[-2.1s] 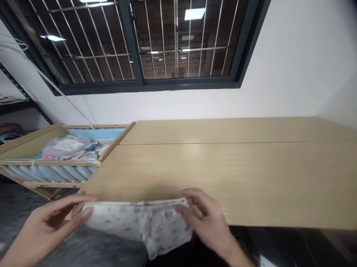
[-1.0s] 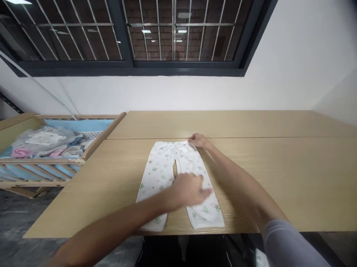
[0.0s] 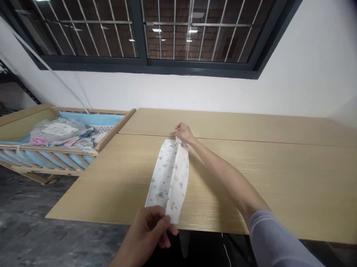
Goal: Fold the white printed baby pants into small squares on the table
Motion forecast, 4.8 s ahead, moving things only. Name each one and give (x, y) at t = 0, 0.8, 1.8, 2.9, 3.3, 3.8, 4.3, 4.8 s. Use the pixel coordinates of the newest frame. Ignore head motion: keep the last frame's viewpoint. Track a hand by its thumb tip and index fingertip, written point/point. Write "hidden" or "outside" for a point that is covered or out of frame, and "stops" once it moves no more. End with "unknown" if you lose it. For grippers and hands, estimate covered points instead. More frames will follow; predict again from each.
white printed baby pants: (170, 177) (167, 176) (167, 176) (174, 158) (176, 158) (176, 158) (176, 158) (179, 162)
left hand: (175, 215)/(170, 230) (167, 239)/(164, 214) (154, 225)/(160, 213) (168, 139)/(169, 142) (176, 162)/(171, 161) (177, 182)/(171, 172) (167, 179)/(171, 175) (166, 176)/(167, 179)
right hand: (175, 134)/(176, 130) (148, 209)/(136, 188) (167, 190)/(162, 185) (181, 144)/(182, 141) (176, 147)/(174, 140) (168, 157)/(162, 150) (175, 157)/(171, 149) (192, 177)/(188, 179)

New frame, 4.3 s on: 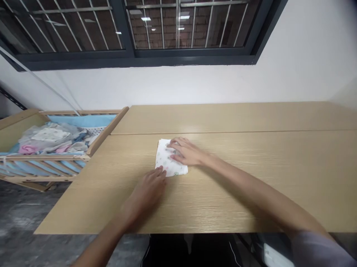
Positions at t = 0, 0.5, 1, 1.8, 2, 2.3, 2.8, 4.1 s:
white printed baby pants: (171, 158) (175, 162) (175, 154) (176, 153) (176, 153) (176, 154) (178, 150) (182, 165)
left hand: (163, 181)/(168, 175) (162, 178)/(163, 181) (163, 148)/(163, 147) (178, 160)/(169, 146) (176, 161)/(167, 146) (177, 165)/(174, 148) (172, 153)/(172, 152) (193, 186)/(190, 178)
right hand: (171, 157)/(166, 148) (190, 177)/(186, 179) (186, 145)/(184, 143) (178, 161)/(177, 147) (179, 162)/(179, 146) (182, 164)/(180, 145) (187, 149)/(187, 140) (179, 164)/(170, 156)

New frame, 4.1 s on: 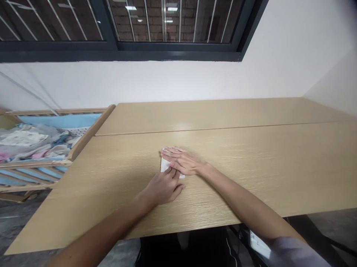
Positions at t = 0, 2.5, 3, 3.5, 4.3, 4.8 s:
white printed baby pants: (172, 165) outside outside (169, 215) (174, 172) (174, 173)
left hand: (183, 186)/(181, 177) (94, 263)/outside unknown
right hand: (169, 165)/(159, 156) outside/(119, 240) outside (208, 166)/(200, 157) (187, 132)/(188, 132) (186, 131)/(187, 129)

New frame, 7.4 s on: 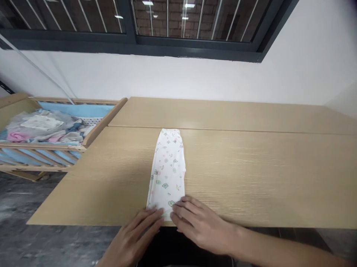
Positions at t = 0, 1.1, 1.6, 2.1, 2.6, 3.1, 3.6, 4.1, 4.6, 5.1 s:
white printed baby pants: (167, 172) (172, 152) (173, 149) (173, 149) (172, 151) (176, 149) (175, 147) (176, 147) (175, 146) (182, 150)
left hand: (150, 231)/(165, 222) (166, 138)/(165, 135) (177, 179)/(167, 169) (173, 178)/(167, 167) (159, 170)/(164, 170) (162, 145)/(163, 146) (165, 141)/(164, 137) (178, 155)/(168, 139) (174, 158)/(169, 142) (181, 151)/(173, 142)
right hand: (180, 230)/(170, 219) (178, 133)/(175, 135) (158, 164)/(150, 155) (164, 143)/(159, 133) (184, 168)/(180, 165) (186, 143)/(184, 147) (185, 138)/(185, 134) (178, 156)/(178, 140) (181, 156)/(180, 139) (189, 136)/(193, 127)

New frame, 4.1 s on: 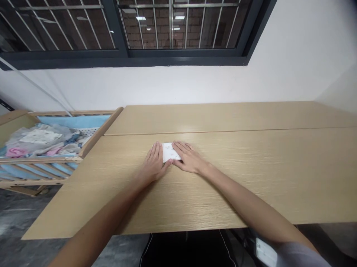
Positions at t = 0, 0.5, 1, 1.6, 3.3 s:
white printed baby pants: (170, 152) (168, 151) (174, 155) (174, 162) (174, 163)
left hand: (171, 160)/(162, 145) (168, 164)/(163, 147) (172, 156)/(165, 148) (177, 172)/(169, 162) (168, 171)/(163, 170)
right hand: (172, 161)/(171, 145) (175, 161)/(173, 144) (180, 141)/(184, 132) (175, 146)/(172, 141) (177, 157)/(176, 154)

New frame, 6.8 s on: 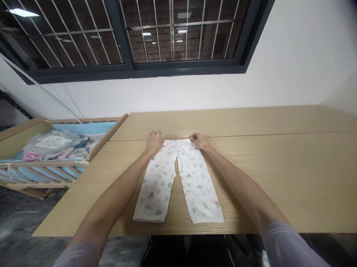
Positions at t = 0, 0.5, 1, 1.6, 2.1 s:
white printed baby pants: (177, 177) (178, 176) (166, 177) (159, 182) (158, 178)
left hand: (166, 139)/(164, 136) (230, 224)/(216, 218) (171, 201)/(168, 221) (132, 213)/(128, 223) (158, 234)/(157, 213)
right hand: (191, 139)/(190, 139) (191, 141)/(193, 141) (173, 133)/(175, 129) (153, 139)/(154, 137) (144, 200)/(136, 184)

